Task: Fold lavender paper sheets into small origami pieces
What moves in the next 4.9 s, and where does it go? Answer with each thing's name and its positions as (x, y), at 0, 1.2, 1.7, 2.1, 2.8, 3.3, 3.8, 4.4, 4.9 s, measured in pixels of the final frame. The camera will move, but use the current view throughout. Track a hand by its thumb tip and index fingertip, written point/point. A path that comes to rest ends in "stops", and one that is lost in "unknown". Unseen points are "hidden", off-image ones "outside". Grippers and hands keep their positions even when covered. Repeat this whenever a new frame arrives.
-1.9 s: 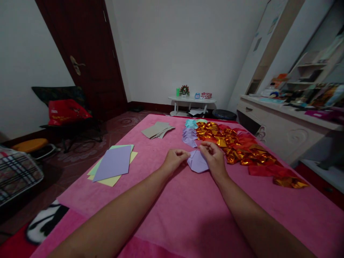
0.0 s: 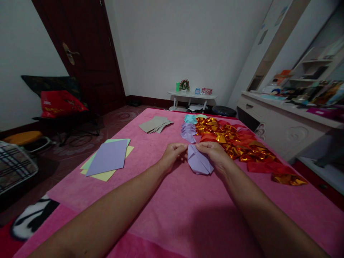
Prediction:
left hand: (189, 145)/(188, 153) (190, 148)/(194, 149) (190, 148)/(193, 150) (191, 149)/(192, 149) (191, 149)/(192, 152) (190, 147)/(189, 152) (191, 147)/(190, 152) (190, 148)/(189, 151) (187, 144)/(186, 155)
right hand: (194, 145)/(195, 151) (190, 148)/(193, 149) (190, 148)/(193, 151) (189, 148)/(193, 152) (191, 145)/(188, 146) (189, 146)/(189, 150) (189, 154)/(190, 145) (188, 152)/(193, 154) (188, 154)/(191, 156)

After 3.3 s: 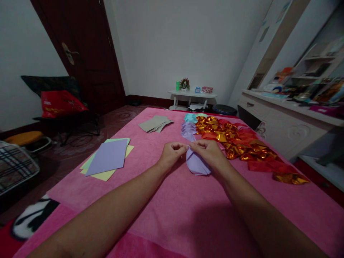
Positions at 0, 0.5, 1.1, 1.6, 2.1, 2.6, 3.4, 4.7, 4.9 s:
partly folded lavender origami paper: (197, 161) (196, 161) (195, 161) (194, 161) (213, 160) (217, 162) (187, 164) (179, 163) (178, 161)
left hand: (190, 147)/(189, 151) (191, 146)/(190, 151) (190, 147)/(189, 150) (187, 144)/(186, 155) (200, 150)/(199, 144) (204, 146)/(203, 145) (183, 155)/(178, 155) (173, 156)/(175, 156) (171, 164)/(177, 162)
right hand: (189, 145)/(190, 149) (189, 153)/(190, 144) (188, 152)/(193, 153) (188, 153)/(191, 155) (198, 146)/(203, 155) (197, 146)/(203, 161) (190, 155)/(191, 151) (192, 168)/(184, 166) (193, 172)/(184, 168)

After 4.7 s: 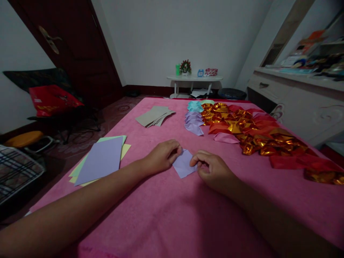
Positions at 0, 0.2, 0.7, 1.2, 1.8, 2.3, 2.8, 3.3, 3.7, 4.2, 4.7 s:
partly folded lavender origami paper: (184, 163) (184, 162) (186, 162) (188, 158) (191, 160) stops
left hand: (177, 155)/(180, 156) (176, 167)/(182, 163) (178, 175)/(190, 171) (182, 171)/(184, 171) (188, 183)/(193, 178) (188, 182)/(194, 179) (184, 182)/(196, 175) (188, 181)/(195, 180) (187, 183)/(196, 178) (187, 184)/(196, 177) (182, 182)/(194, 180)
right hand: (201, 170)/(192, 168) (203, 175)/(192, 171) (206, 169)/(191, 158) (201, 164)/(192, 168) (202, 170)/(196, 177) (198, 167)/(199, 171) (197, 166)/(197, 170) (197, 164)/(196, 164) (200, 165)/(198, 167) (199, 164)/(197, 167) (199, 172)/(193, 176)

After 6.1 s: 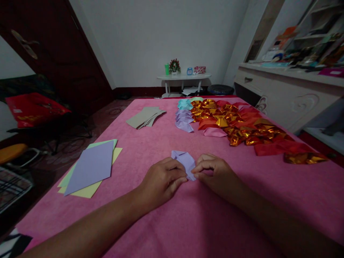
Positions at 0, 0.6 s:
left hand: (187, 179)/(191, 179) (186, 173)/(186, 176)

